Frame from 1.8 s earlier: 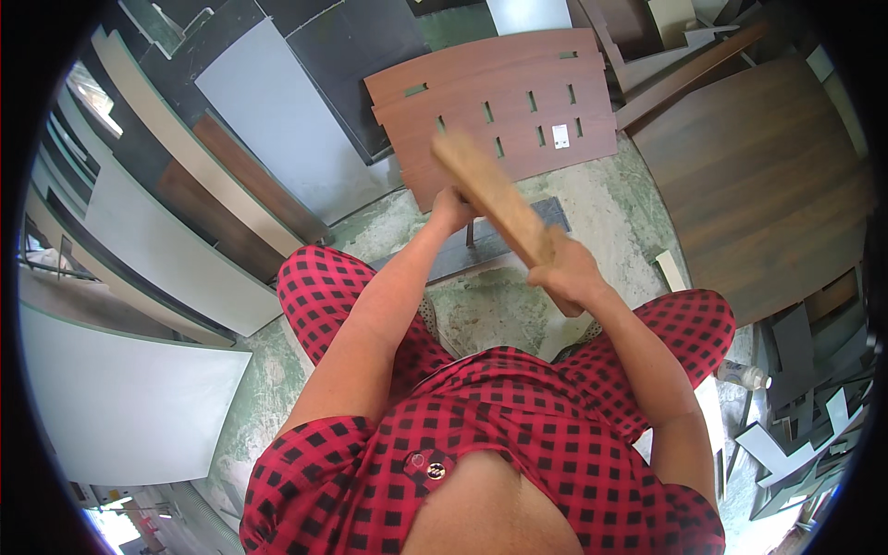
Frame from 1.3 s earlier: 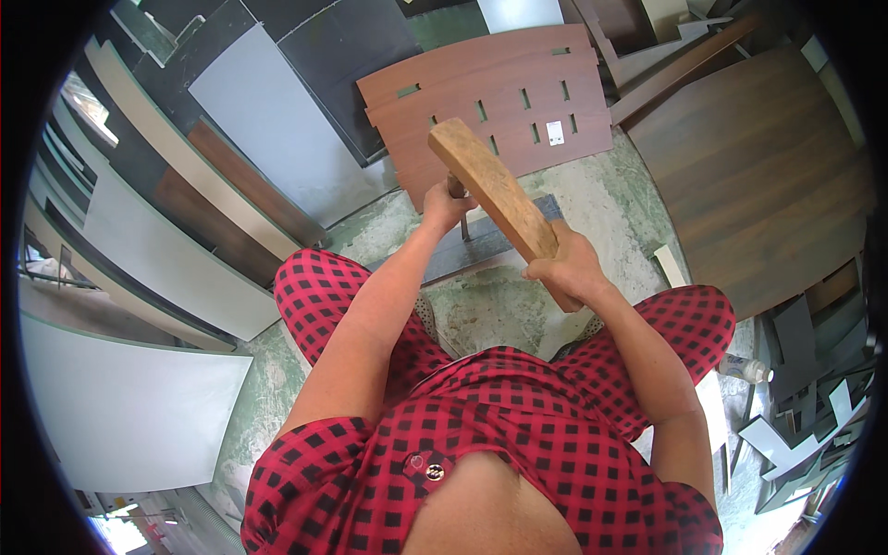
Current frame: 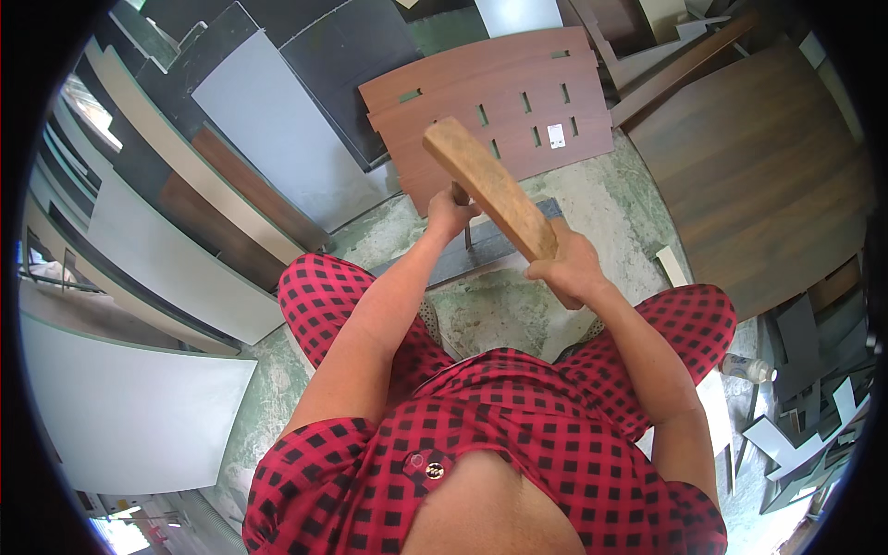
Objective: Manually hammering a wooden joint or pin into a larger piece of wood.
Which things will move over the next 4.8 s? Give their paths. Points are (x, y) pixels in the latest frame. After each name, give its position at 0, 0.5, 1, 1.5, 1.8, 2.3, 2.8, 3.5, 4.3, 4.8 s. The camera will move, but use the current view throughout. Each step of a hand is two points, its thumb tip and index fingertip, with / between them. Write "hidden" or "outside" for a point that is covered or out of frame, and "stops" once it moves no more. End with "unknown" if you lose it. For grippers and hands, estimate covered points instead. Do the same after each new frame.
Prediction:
wooden block mallet: (499, 198) (509, 192) (503, 183) (512, 194) (496, 164) (515, 178) (517, 174) (511, 224) (505, 198) (506, 214)
wood-handled chisel: (463, 214) (480, 213) (476, 213) (478, 213) (473, 212) (472, 212) (480, 217) (482, 238) (474, 218) (473, 231)
left hand: (477, 208)/(466, 199) (486, 215)/(483, 200) (487, 221)/(483, 204) (489, 222)/(484, 209) (484, 222)/(481, 210) (479, 223)/(478, 208) (485, 229)/(487, 216) (487, 229)/(487, 219) (486, 223)/(482, 210) (486, 222)/(483, 207)

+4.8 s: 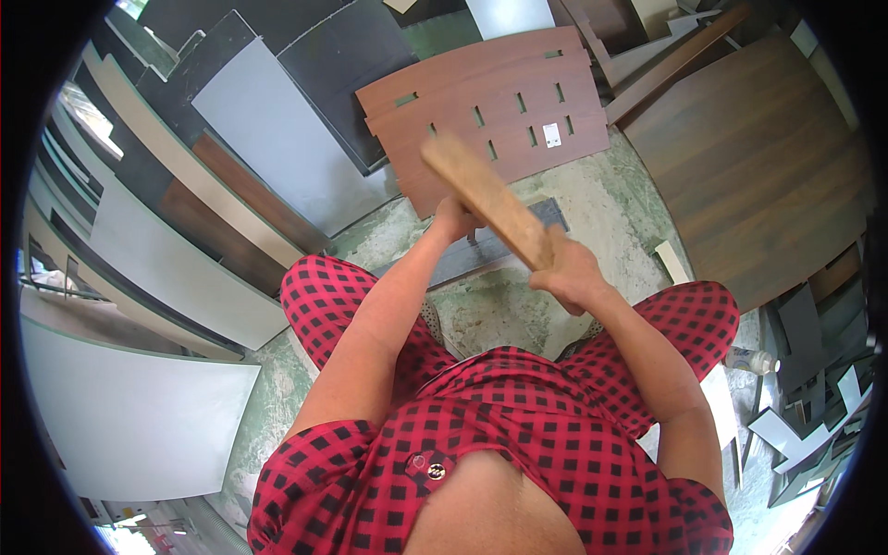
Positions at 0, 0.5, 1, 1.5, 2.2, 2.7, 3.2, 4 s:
wooden block mallet: (501, 212) (504, 217) (499, 199) (497, 168) (488, 219) (499, 178) (499, 165) (506, 194)
wood-handled chisel: (470, 232) (475, 232) (466, 219) (470, 213) (460, 234) (469, 213) stops
right hand: (533, 279)/(551, 239) (533, 278)/(550, 242) (534, 272)/(551, 234) (534, 265)/(550, 221) (534, 280)/(549, 244) (534, 265)/(552, 224) (531, 270)/(550, 231) (532, 269)/(554, 235)

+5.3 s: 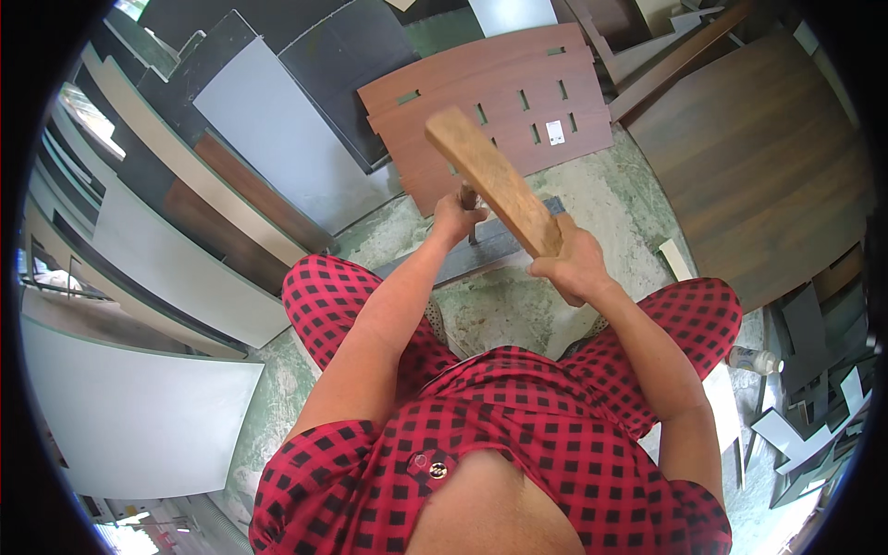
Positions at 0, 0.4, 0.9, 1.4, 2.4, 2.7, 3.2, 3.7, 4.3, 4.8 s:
wooden block mallet: (504, 193) (507, 211) (517, 182) (504, 203) (516, 179) (508, 164) (507, 162) (509, 208) (503, 208) (509, 202)
wood-handled chisel: (470, 214) (477, 228) (478, 214) (473, 218) (485, 217) (488, 215) (488, 216) (485, 227) (488, 223) (491, 220)
left hand: (487, 214)/(479, 201) (491, 214)/(481, 201) (488, 222)/(479, 215) (493, 221)/(487, 213) (493, 231)/(489, 220) (495, 234)/(494, 221) (494, 231)/(495, 219) (493, 235)/(496, 223) (493, 231)/(498, 213) (491, 238)/(495, 223)
right hand: (537, 270)/(556, 229) (537, 274)/(557, 241) (539, 257)/(563, 226) (538, 269)/(556, 233) (542, 260)/(564, 225) (541, 259)/(560, 212) (539, 259)/(560, 209) (536, 271)/(554, 233) stops

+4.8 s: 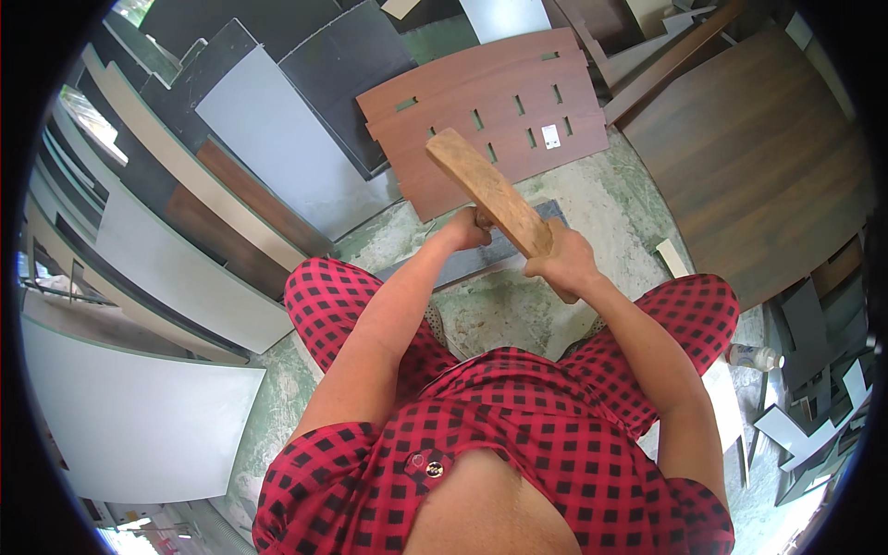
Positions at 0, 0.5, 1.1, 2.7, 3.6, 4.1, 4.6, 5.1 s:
wooden block mallet: (499, 204) (498, 207) (492, 187) (488, 205) (481, 168) (477, 175) (487, 205) (539, 215)
wood-handled chisel: (483, 223) (481, 225) (470, 220) (471, 236) (464, 214) (463, 216) (467, 230) (467, 213)
left hand: (484, 241)/(487, 227) (485, 240)/(483, 226) (482, 226)/(478, 216) (485, 223)/(481, 207) (482, 214)/(467, 209) stops
right hand: (530, 272)/(547, 234) (528, 274)/(547, 241) (524, 263)/(543, 224) (525, 272)/(541, 236) (517, 258)/(538, 210) (514, 262)/(534, 211) (516, 271)/(536, 239) (529, 227)/(531, 236)

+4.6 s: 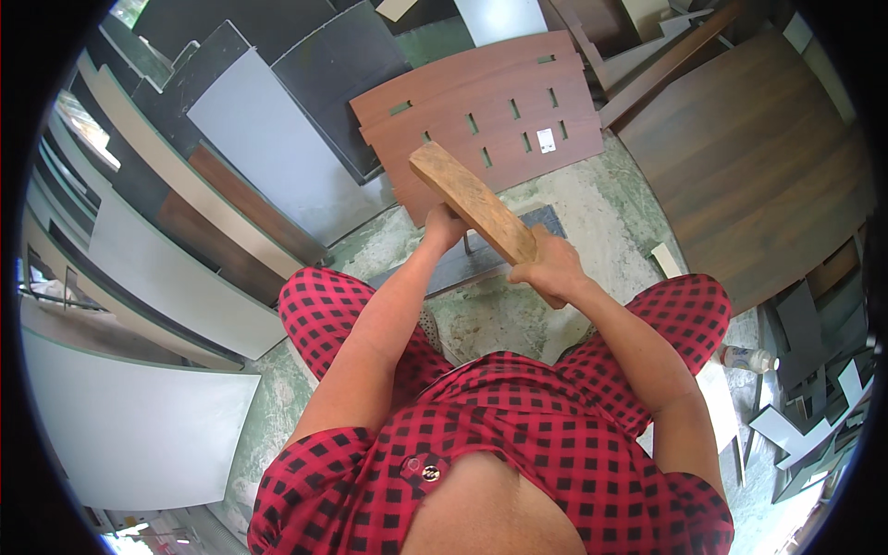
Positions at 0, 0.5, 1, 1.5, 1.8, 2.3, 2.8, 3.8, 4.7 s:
wooden block mallet: (484, 212) (537, 222) (529, 245) (526, 255) (526, 253) (524, 254) (525, 251) (526, 245) (529, 241)
right hand: (514, 279)/(533, 246) (527, 234)/(528, 242) (517, 250)/(522, 257) (519, 282)/(540, 271) (528, 287)/(548, 259) (525, 290)/(547, 258) (530, 289)/(550, 256) (545, 283)/(560, 247) (548, 277)/(562, 242)

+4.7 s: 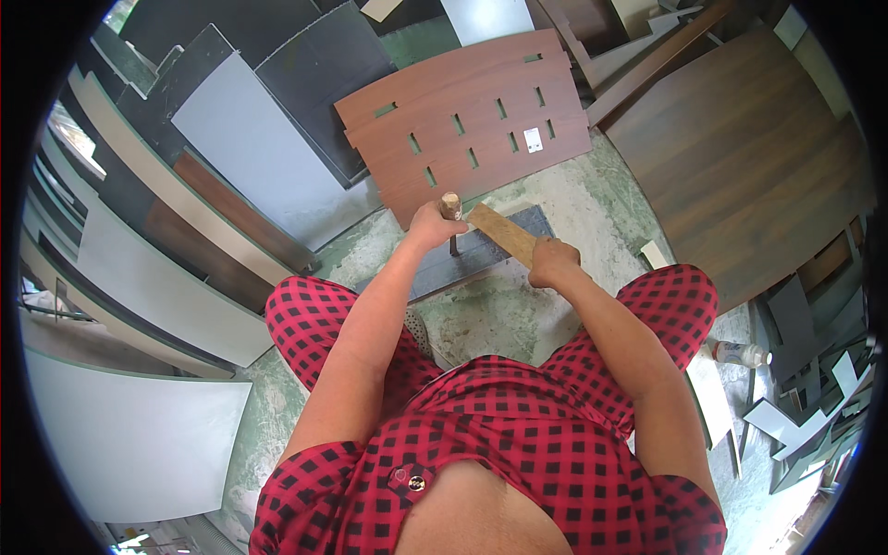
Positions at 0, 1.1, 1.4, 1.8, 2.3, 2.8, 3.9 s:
wooden block mallet: (516, 243) (467, 172) (471, 181) (470, 167) (460, 166) (451, 163) (474, 177)
left hand: (462, 230)/(449, 218) (458, 226)/(451, 220) (460, 226)/(451, 221) (461, 226)/(455, 219) (459, 227)/(454, 222) (463, 226)/(458, 216) (463, 238)/(466, 226)
right hand: (536, 279)/(549, 242) (502, 260)/(512, 211) (495, 257)/(508, 215) (494, 257)/(513, 218) (492, 258)/(508, 214) (491, 256)/(505, 211) (503, 260)/(524, 223)

